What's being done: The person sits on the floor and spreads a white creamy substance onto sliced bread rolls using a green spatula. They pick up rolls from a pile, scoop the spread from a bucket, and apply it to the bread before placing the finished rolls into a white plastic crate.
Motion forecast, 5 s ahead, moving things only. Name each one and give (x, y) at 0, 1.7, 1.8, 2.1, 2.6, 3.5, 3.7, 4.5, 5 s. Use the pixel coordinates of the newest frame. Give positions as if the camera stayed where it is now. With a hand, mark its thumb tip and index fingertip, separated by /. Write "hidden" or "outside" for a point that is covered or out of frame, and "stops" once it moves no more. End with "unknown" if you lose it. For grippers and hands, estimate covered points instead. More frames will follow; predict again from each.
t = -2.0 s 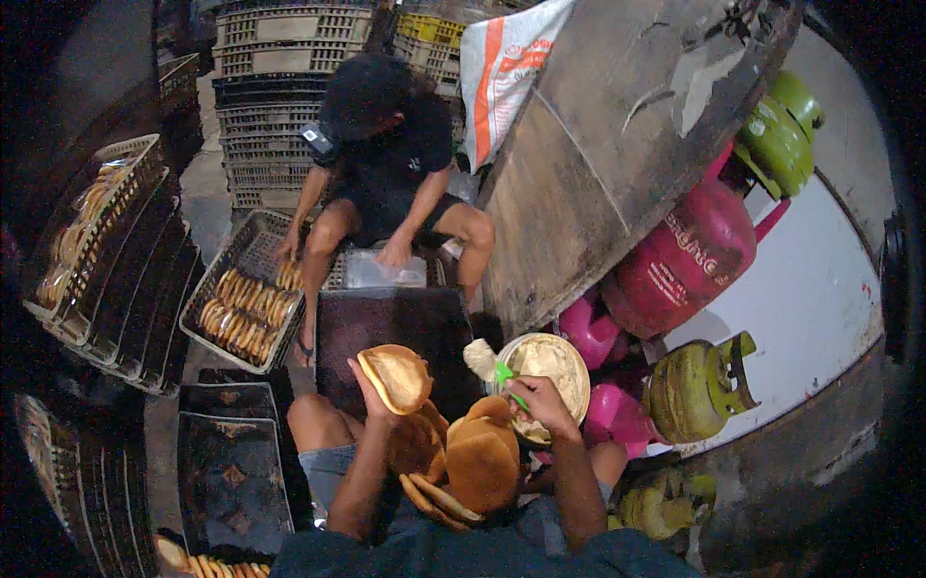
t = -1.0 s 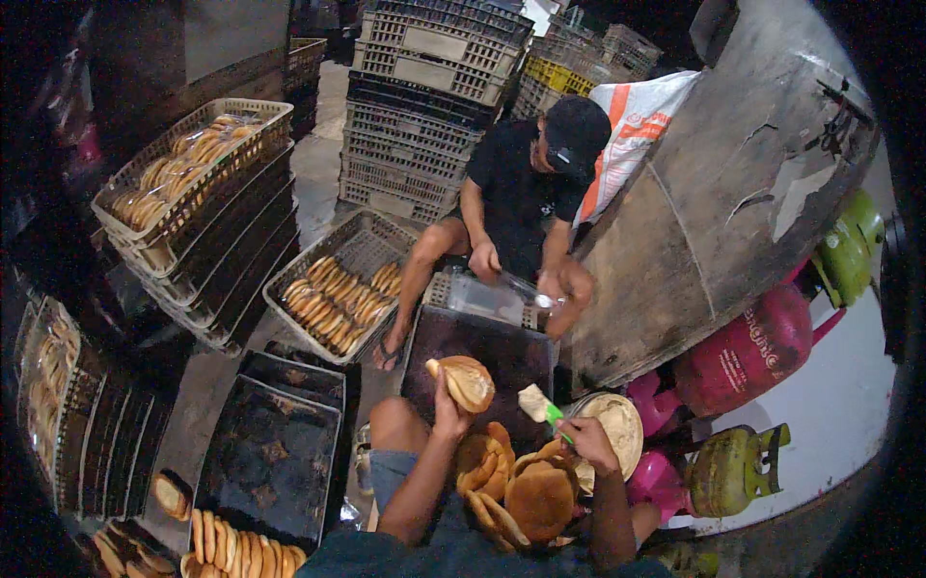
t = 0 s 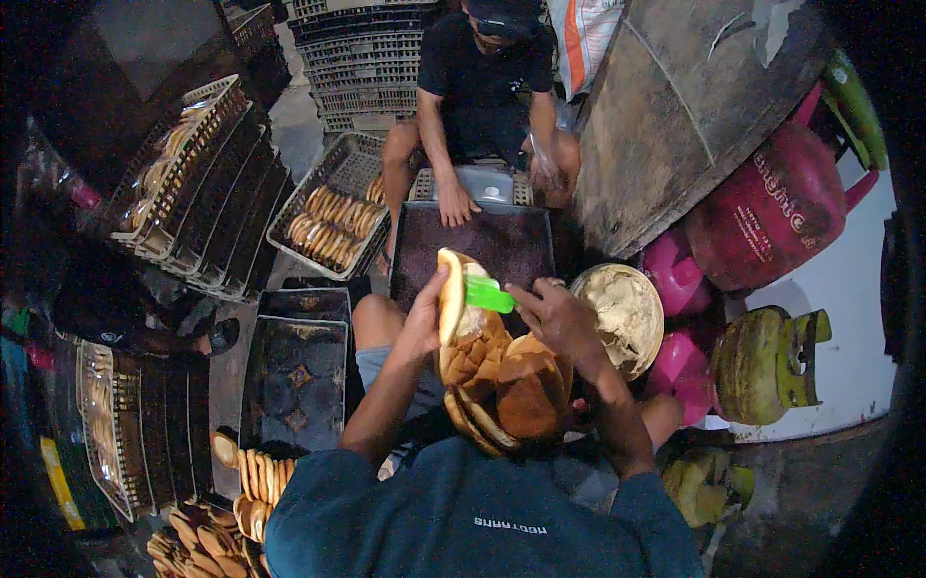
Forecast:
green spatula: (491, 296) (640, 321) (640, 322) (638, 324) (621, 317) (635, 323) (631, 308) (505, 313) (581, 322)
sliced golden bread roll: (460, 296) (486, 255) (493, 253) (530, 255) (492, 150) (492, 150) (492, 150) hidden hidden
sliced golden bread roll: hidden hidden hidden hidden (478, 420) (488, 356) (486, 354) (488, 306) (429, 300)
left hand: (444, 264)/(475, 270) (483, 252)/(485, 253) (485, 250)/(484, 250) (514, 270)/(503, 257) (448, 420)/(485, 385) (494, 359)/(488, 313) (490, 379)/(486, 313) (451, 286)/(496, 281) (405, 274)/(440, 280)
right hand: (529, 309)/(519, 289) (631, 349)/(623, 344) (627, 346)/(619, 341) (625, 349)/(618, 345) (611, 341)/(605, 338) (623, 344)/(617, 343) (624, 330)/(615, 329) (519, 331)/(521, 347) (596, 346)/(590, 348)

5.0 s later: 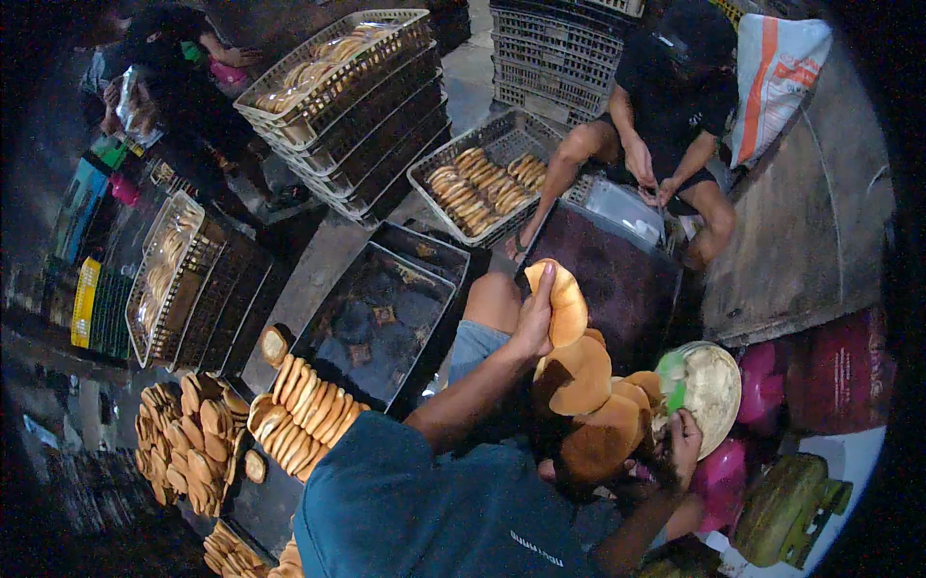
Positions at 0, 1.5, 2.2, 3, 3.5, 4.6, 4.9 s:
green spatula: (673, 387) (683, 397) (635, 351) (689, 404) (685, 403) (660, 402) (679, 399)
sliced golden bread roll: (558, 302) (632, 359) (624, 312) (594, 294) (622, 269) (677, 154) (677, 154)
sliced golden bread roll: (574, 376) (574, 376) (574, 376) (574, 376) (574, 376) (581, 371) (589, 312)
left hand: (547, 267)/(576, 287) (606, 293)/(637, 336) (612, 310)/(620, 318) (592, 304)/(605, 291) (623, 274)/(614, 268) (570, 401)/(591, 333) (606, 314)/(599, 309)
right hand: (674, 416)/(667, 415) (680, 418)/(683, 412) (648, 387)/(659, 352) (687, 434)/(697, 415) (685, 432)/(694, 417) (654, 415)/(657, 421) (673, 411)/(669, 415)

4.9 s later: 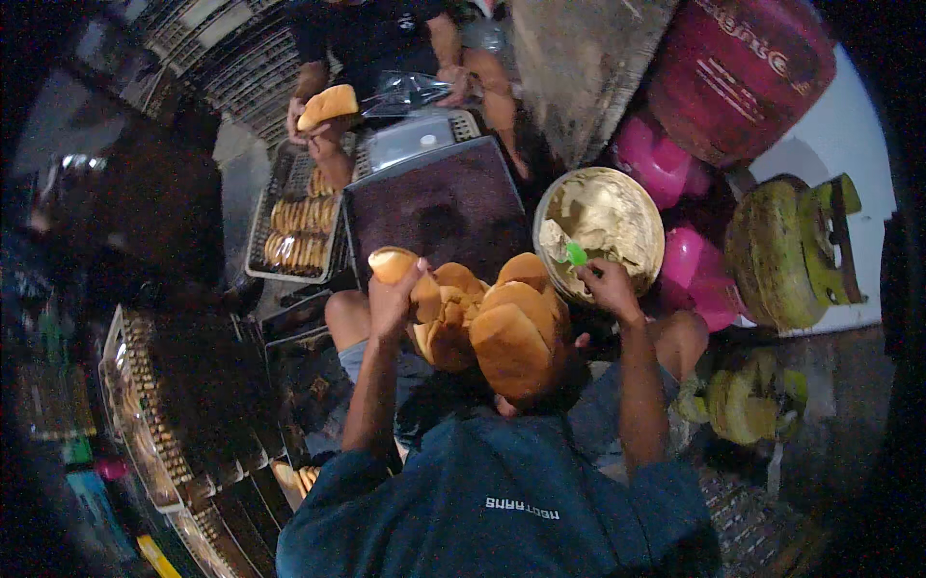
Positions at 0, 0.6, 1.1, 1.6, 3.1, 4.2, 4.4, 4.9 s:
green spatula: (573, 251) (471, 278) (549, 241) (565, 256) (521, 262) (574, 272) (636, 261) (558, 264)
sliced golden bread roll: (404, 279) (427, 274) (404, 225) (434, 217) (427, 184) stops
sliced golden bread roll: hidden (510, 345) (510, 345) (510, 345) (461, 279) (397, 260) (402, 281) (416, 278)
left hand: (420, 265)/(418, 262) (412, 236)/(446, 236) (416, 224)/(418, 214) (442, 217)/(428, 206) (435, 271)/(462, 255) (352, 260)/(401, 232) (370, 272)/(406, 250) (382, 262)/(423, 245)
right hand: (575, 267)/(578, 270) (509, 284)/(494, 256) (583, 270)/(578, 245) (591, 278)/(589, 256) (541, 281)/(542, 296) (586, 304)/(592, 286) (645, 296)/(648, 288) (566, 282)/(572, 282)

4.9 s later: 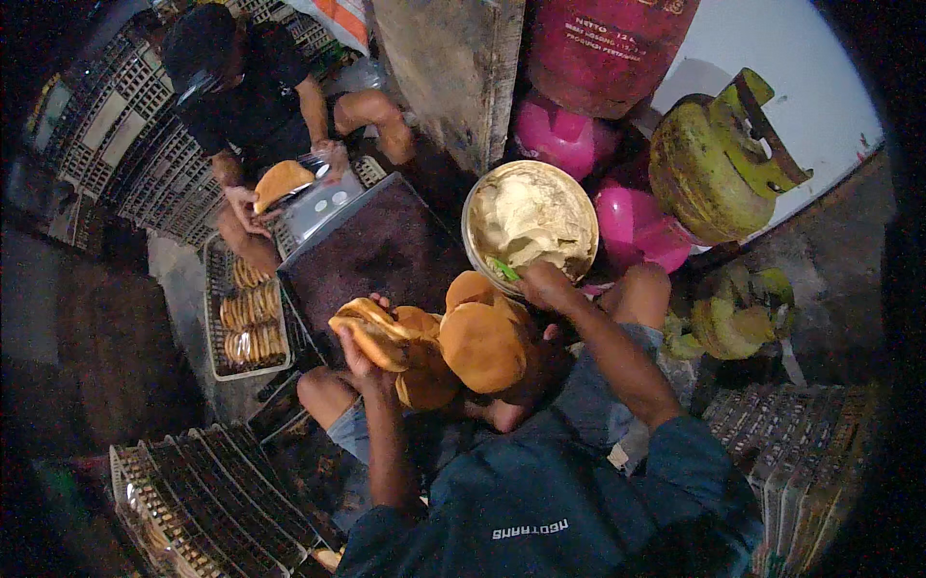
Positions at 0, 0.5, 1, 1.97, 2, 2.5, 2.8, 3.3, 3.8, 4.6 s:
green spatula: (503, 270) (460, 270) (436, 305) (499, 231) (511, 232) (512, 246) (498, 258) (453, 285) (450, 297) (496, 250)
sliced golden bread roll: (372, 332) (420, 320) (382, 314) (352, 235) (366, 232) (311, 192) (311, 192) (311, 192) (311, 192) hidden
sliced golden bread roll: (483, 345) (483, 345) (483, 345) (483, 345) (483, 345) (489, 342) (489, 338) (432, 317) (402, 295) (389, 277)
left hand: (336, 327)/(369, 299) (362, 294)/(413, 279) (386, 306)/(400, 292) (377, 254)/(359, 250) (378, 256)/(358, 251) (529, 374)/(474, 315) (509, 361)/(467, 304) (369, 293)/(423, 281) (405, 296)/(420, 285) (392, 278)/(383, 263)
right hand: (517, 284)/(523, 282) (492, 289)/(486, 274) (477, 301)/(449, 284) (531, 247)/(526, 231) (530, 246)/(526, 230) (526, 276)/(528, 264) (504, 274)/(508, 272) (480, 297)/(468, 279) (486, 303)/(466, 283) (529, 261)/(523, 245)

